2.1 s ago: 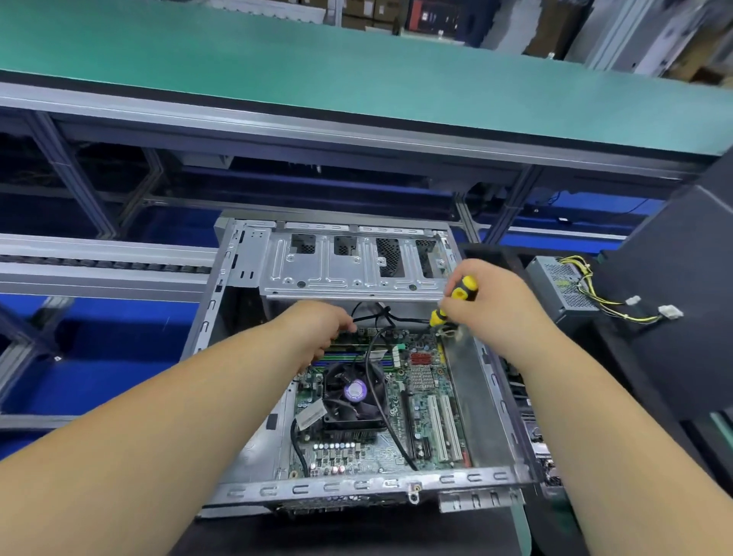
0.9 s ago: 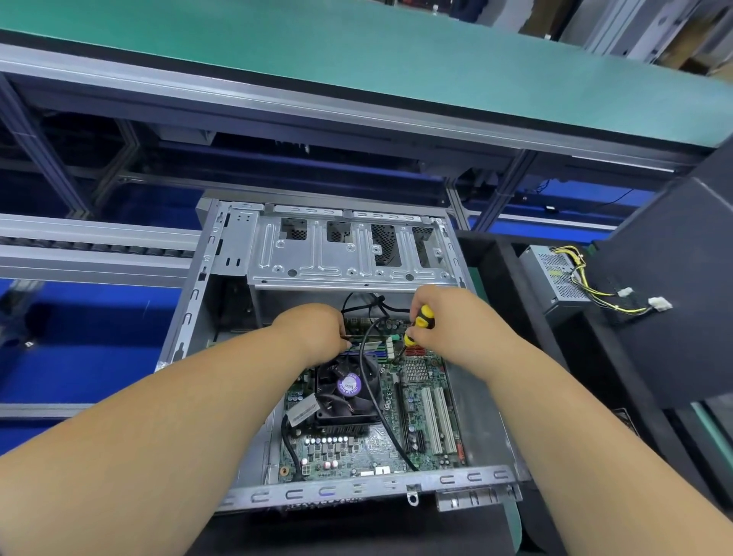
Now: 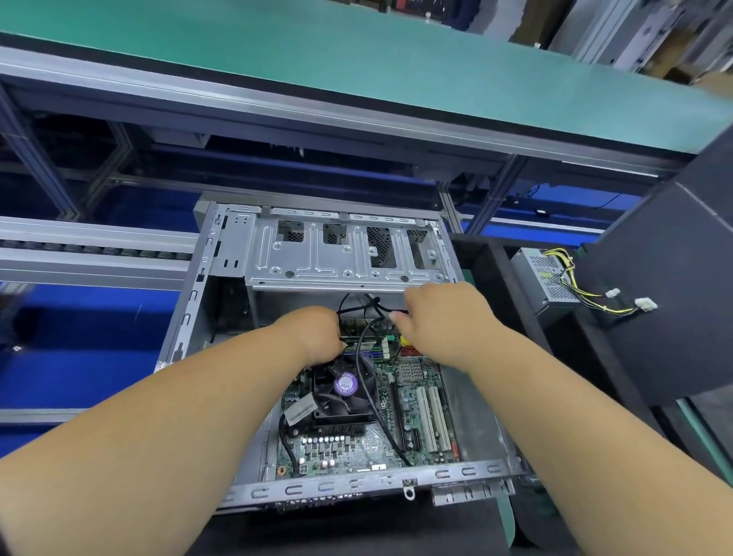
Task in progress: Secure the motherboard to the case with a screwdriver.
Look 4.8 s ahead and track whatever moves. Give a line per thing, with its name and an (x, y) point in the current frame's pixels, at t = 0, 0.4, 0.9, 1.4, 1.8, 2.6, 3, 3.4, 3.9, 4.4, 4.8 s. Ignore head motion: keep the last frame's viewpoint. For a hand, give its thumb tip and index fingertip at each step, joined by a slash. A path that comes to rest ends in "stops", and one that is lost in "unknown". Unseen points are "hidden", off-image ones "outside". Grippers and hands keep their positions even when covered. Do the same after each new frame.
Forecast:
yellow and black screwdriver: (405, 340) (406, 328) (404, 340) (403, 339) (405, 339) (404, 342) (405, 342) (402, 341) (402, 340) (403, 339) (415, 291)
left hand: (340, 342)/(330, 342) (340, 339)/(331, 336) (332, 328)/(334, 334) (338, 324)/(343, 329) (347, 318)/(342, 346) (348, 329)/(352, 341) (358, 333)/(357, 334) (352, 326)/(356, 336) (359, 325)/(353, 336) (359, 324)/(361, 332) (359, 316)/(364, 319)
right hand: (389, 310)/(419, 312) (396, 312)/(410, 308) (391, 313)/(408, 301) (402, 321)/(404, 303) (399, 317)/(407, 305) (395, 315)/(410, 314) (405, 320)/(413, 316) (399, 319)/(416, 315) (402, 315)/(404, 307) (398, 318)/(411, 312) (432, 270)/(437, 279)

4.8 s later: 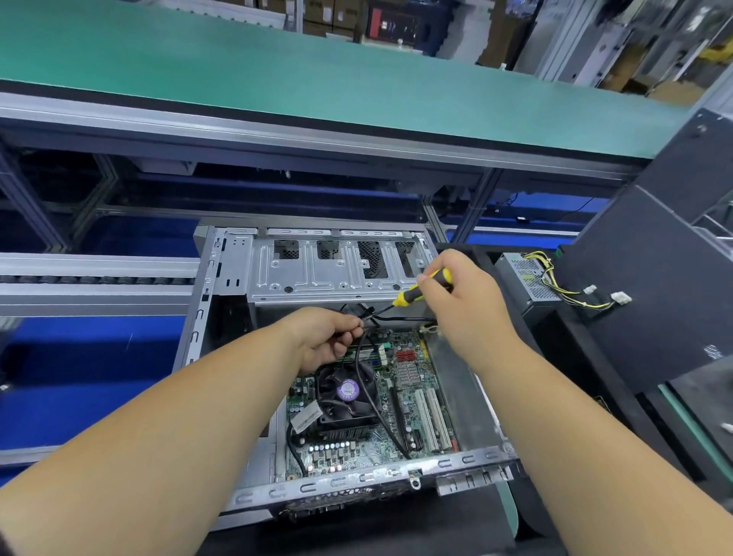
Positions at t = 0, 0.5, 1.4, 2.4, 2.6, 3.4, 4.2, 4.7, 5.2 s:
yellow and black screwdriver: (407, 297) (404, 300) (410, 300) (427, 340) (428, 340) (431, 341) (427, 345) stops
right hand: (421, 276)/(426, 284) (424, 276)/(426, 285) (436, 294)/(429, 291) (430, 323)/(428, 321) (435, 325)/(428, 321) (443, 322)/(434, 322) (426, 331)/(422, 321) (418, 332)/(435, 327) (411, 328)/(423, 317)

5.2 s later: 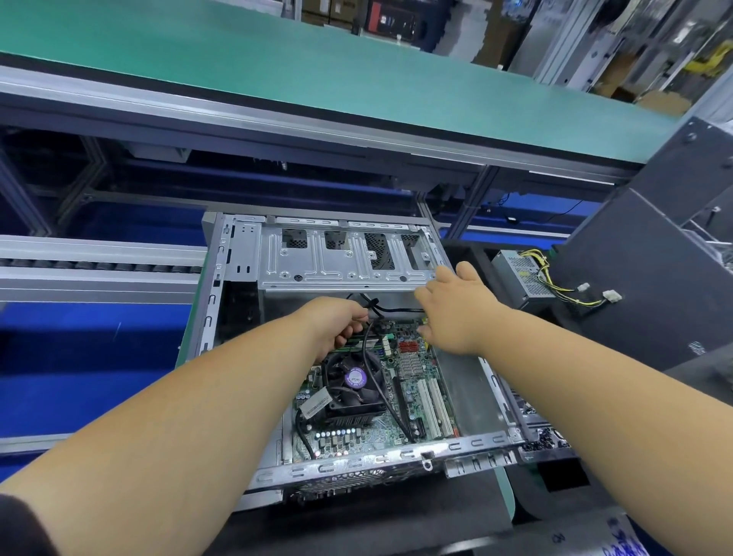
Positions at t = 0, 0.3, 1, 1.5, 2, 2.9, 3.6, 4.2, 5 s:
yellow and black screwdriver: (430, 338) (429, 337) (429, 339) (432, 338) (430, 337) (427, 336) (431, 336) (428, 327) (397, 272)
left hand: (363, 314)/(365, 323) (362, 314)/(366, 323) (359, 312)/(364, 322) (359, 312)/(365, 323) (359, 312)/(365, 323) (358, 313)/(364, 323) (358, 312)/(364, 323) (346, 329)/(361, 324) (323, 314)/(331, 318)
right hand: (417, 318)/(429, 308) (413, 316)/(439, 311) (419, 316)/(439, 317) (415, 317)/(440, 314) (418, 317)/(432, 307) (420, 313)/(428, 309) (415, 312)/(427, 310) (418, 306)/(423, 301) (417, 239)/(419, 255)

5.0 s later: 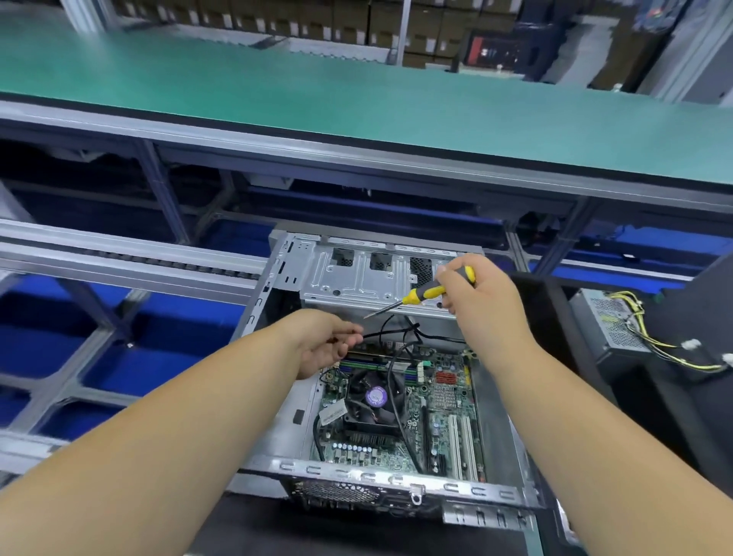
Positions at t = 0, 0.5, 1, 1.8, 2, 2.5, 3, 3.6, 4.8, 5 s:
yellow and black screwdriver: (417, 296) (407, 298) (401, 294) (385, 299) (382, 299) (337, 340) (334, 341) hidden (330, 350) (329, 351)
left hand: (353, 330)/(361, 335) (357, 326)/(358, 329) (353, 326)/(354, 328) (338, 319)/(343, 326) (322, 327)/(334, 336) (292, 369)/(292, 368) (302, 377)/(300, 372) (294, 367)/(298, 362) stops
right hand: (441, 266)/(440, 281) (426, 267)/(427, 281) (421, 263)/(420, 276) (407, 281)/(402, 280) (402, 281)/(399, 283) (332, 333)/(336, 328) (327, 334)/(333, 328) (317, 322)/(334, 320) (317, 329)/(343, 319) (320, 330)/(330, 325)

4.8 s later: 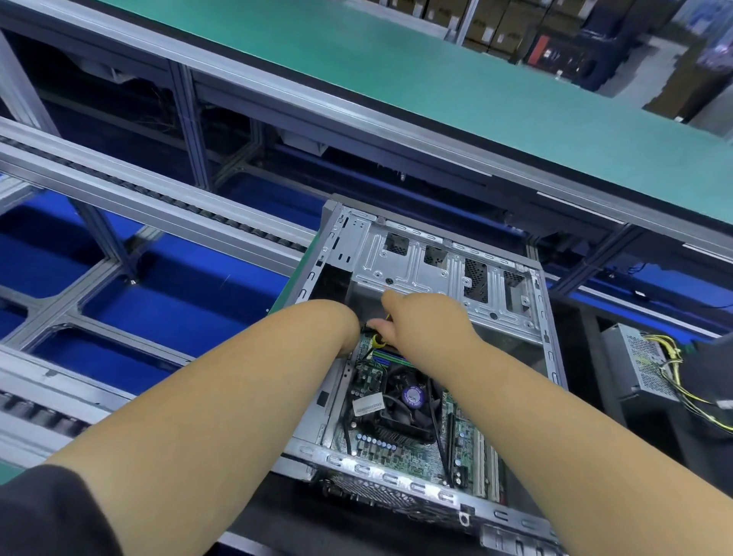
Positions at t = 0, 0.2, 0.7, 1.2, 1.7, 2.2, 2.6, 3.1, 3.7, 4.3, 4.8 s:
yellow and black screwdriver: (377, 340) (375, 341) (377, 336) (376, 336) (446, 311) (463, 316) (459, 312) (459, 313) (464, 310) (455, 311) (449, 307)
left hand: (325, 348)/(327, 340) (325, 346)/(327, 341) (329, 346)/(326, 344) (330, 346)/(329, 342) (367, 333)/(372, 340) (369, 306)/(383, 326) (372, 327)/(384, 331) (376, 321)/(386, 330) (386, 322)/(391, 325) (383, 319)/(390, 323) (377, 309)/(383, 309)
right hand: (368, 316)/(394, 311) (371, 318)/(379, 314) (383, 319)/(386, 306) (371, 320)/(382, 308) (460, 289)/(466, 298) (491, 301)/(490, 305) (480, 296)/(483, 303) (482, 296)/(482, 303) (487, 295)/(487, 301) (475, 297)/(478, 300) (471, 296)/(471, 299)

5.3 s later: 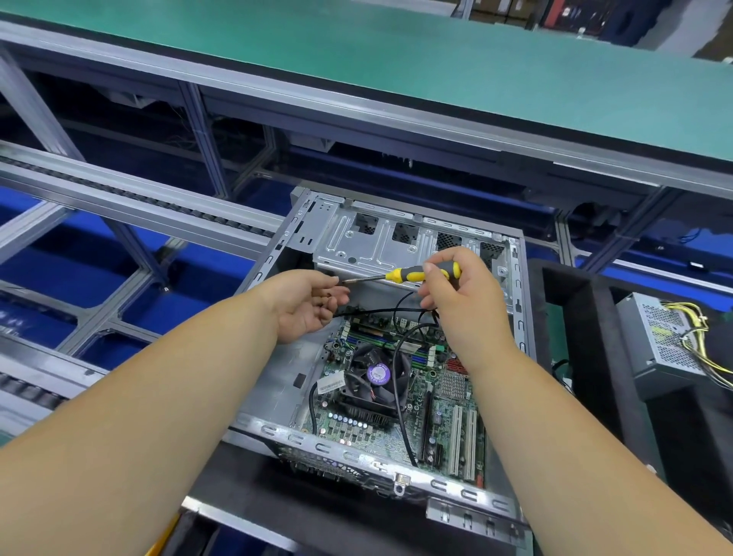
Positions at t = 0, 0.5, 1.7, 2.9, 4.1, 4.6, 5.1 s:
yellow and black screwdriver: (401, 275) (343, 342) (311, 389) hidden (305, 397) (301, 398) (305, 389)
left hand: (338, 285)/(347, 295) (337, 273)/(332, 289) (336, 295)/(329, 310) (333, 283)/(326, 293) stops
right hand: (428, 263)/(426, 262) (351, 323)/(349, 321) (308, 393)/(302, 380) (268, 404)/(267, 375) (289, 385)/(303, 371) (279, 390)/(299, 369) (293, 388)/(294, 367)

